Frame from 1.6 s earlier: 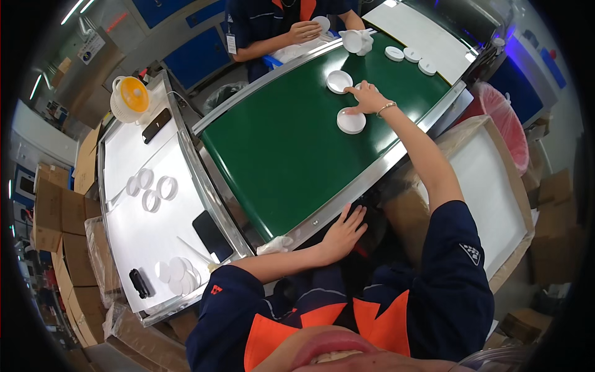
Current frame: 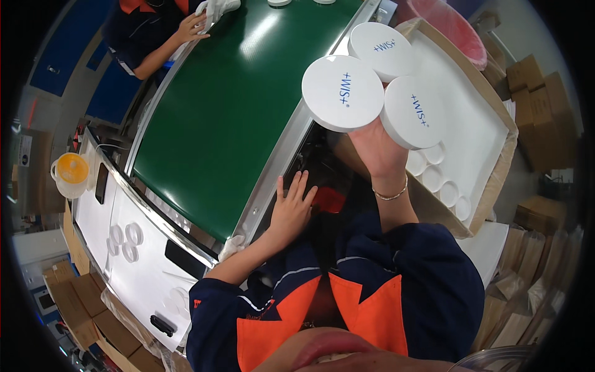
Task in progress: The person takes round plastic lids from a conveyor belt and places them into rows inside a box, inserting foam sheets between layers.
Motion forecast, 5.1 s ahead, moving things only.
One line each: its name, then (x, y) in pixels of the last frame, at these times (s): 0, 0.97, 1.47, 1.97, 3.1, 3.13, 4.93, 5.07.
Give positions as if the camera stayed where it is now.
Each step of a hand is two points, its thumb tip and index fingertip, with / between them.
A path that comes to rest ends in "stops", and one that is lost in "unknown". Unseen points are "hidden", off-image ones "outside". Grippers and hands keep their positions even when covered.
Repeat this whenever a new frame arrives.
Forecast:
bunch of white plastic lids: (379, 86) hidden hidden (396, 107) (354, 133) (354, 133) (307, 178) (331, 154)

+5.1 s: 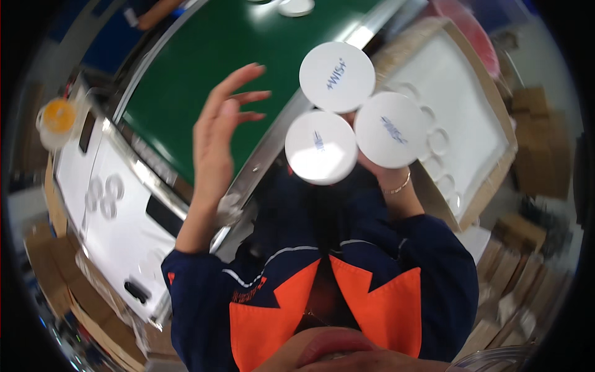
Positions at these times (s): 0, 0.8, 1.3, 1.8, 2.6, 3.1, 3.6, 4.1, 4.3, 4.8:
bunch of white plastic lids: (350, 118) (478, 119) (394, 96) (390, 91) (466, 115) (466, 115) (463, 116) (447, 163) (450, 167) (468, 172)
white plastic lid: hidden hidden hidden hidden hidden (341, 147) (303, 138) (272, 103) (280, 109) (321, 130)
left hand: (228, 98)/(250, 70) (219, 100)/(236, 79) (253, 118)/(266, 102) (245, 117)/(258, 101) (264, 127)/(273, 103) (314, 162)/(312, 147) (289, 156)/(284, 143) (266, 132)/(257, 121) (274, 136)/(262, 125) (318, 160)/(312, 151)
right hand: (376, 113)/(357, 95) (473, 128)/(474, 122) (427, 107)/(395, 76) (419, 100)/(404, 74) (424, 99)/(429, 99) (412, 90)/(415, 79) (457, 122)/(461, 119) (444, 167)/(447, 168) (443, 163)/(449, 158) (312, 154)/(311, 106)

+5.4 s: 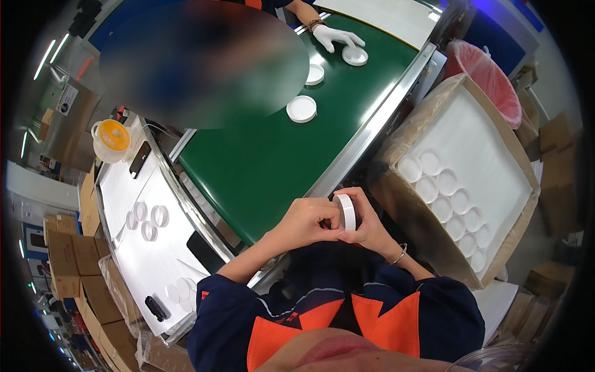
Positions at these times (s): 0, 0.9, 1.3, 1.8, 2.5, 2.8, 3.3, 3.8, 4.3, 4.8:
white plastic lid: (345, 213) (341, 198) (323, 227) (215, 226) (152, 209) stops
thin round white lid liner: (329, 197) (303, 200) hidden hidden hidden hidden hidden hidden hidden hidden
bunch of white plastic lids: (303, 93) (303, 93) (303, 93) (303, 93) (303, 93) (303, 93) (268, 116) (262, 122) (258, 127) (255, 129)
left hand: (342, 236)/(329, 226) (292, 197)/(286, 193) (186, 284)/(175, 285) (229, 233)/(224, 233) (181, 208)/(167, 199) (188, 206)/(177, 199) (186, 207)/(176, 198) stops
right hand: (334, 236)/(337, 193) (343, 211)/(346, 172) (330, 228)/(322, 195) (286, 243)/(275, 215) (319, 149)/(319, 129) (294, 103)/(300, 91) (278, 119)/(274, 98) (277, 125)/(262, 113) (269, 123)/(257, 118) (258, 137)/(258, 116)

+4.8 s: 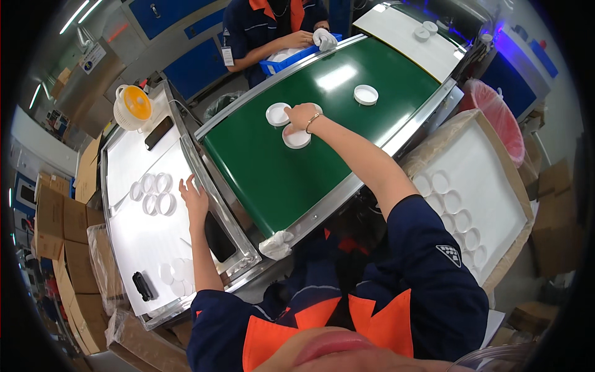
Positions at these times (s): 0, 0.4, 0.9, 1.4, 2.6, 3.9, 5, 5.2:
bunch of white plastic lids: (296, 122) (299, 128) (430, 160) (438, 165) (458, 150) (449, 160) (445, 166) (445, 165)
left hand: (199, 188)/(192, 174) (201, 186)/(196, 172) (209, 180)/(204, 171) (211, 180)/(207, 172) (210, 181)/(205, 173) stops
right hand: (286, 135)/(289, 115) (302, 128)/(294, 124) (440, 176)/(427, 152) (446, 180)/(434, 156) (449, 162)/(455, 151) (444, 149)/(450, 142) (451, 161)/(455, 157) (450, 158)/(454, 156)

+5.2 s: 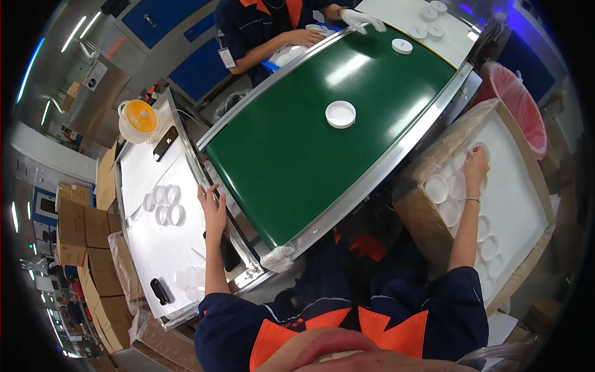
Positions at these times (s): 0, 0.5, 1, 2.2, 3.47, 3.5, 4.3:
white plastic lid: (340, 114) (340, 114) (340, 114) (325, 127) (434, 135) (452, 133) (489, 195)
right hand: (470, 154)/(475, 150) (470, 153)/(475, 150) (469, 153)/(475, 151) (326, 141)/(326, 136) (446, 149)/(444, 138) (451, 145)/(453, 138) (484, 191)/(487, 199)

